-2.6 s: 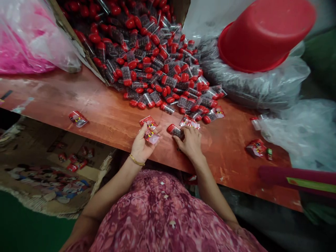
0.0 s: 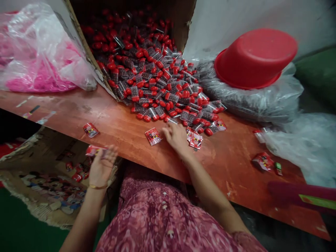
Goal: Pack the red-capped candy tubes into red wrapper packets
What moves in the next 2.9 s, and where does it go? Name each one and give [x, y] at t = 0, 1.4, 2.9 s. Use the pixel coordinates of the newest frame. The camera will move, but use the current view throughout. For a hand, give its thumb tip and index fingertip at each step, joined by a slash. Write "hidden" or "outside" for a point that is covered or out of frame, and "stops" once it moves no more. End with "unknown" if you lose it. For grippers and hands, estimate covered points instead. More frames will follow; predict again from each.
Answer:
red-capped candy tube: [171, 121] [174, 133] [172, 146]
left hand: [102, 151]/[110, 148] [163, 135]/[166, 139] [159, 133]/[159, 137]
right hand: [162, 130]/[164, 128] [171, 135]/[169, 144] [176, 148]/[166, 143]

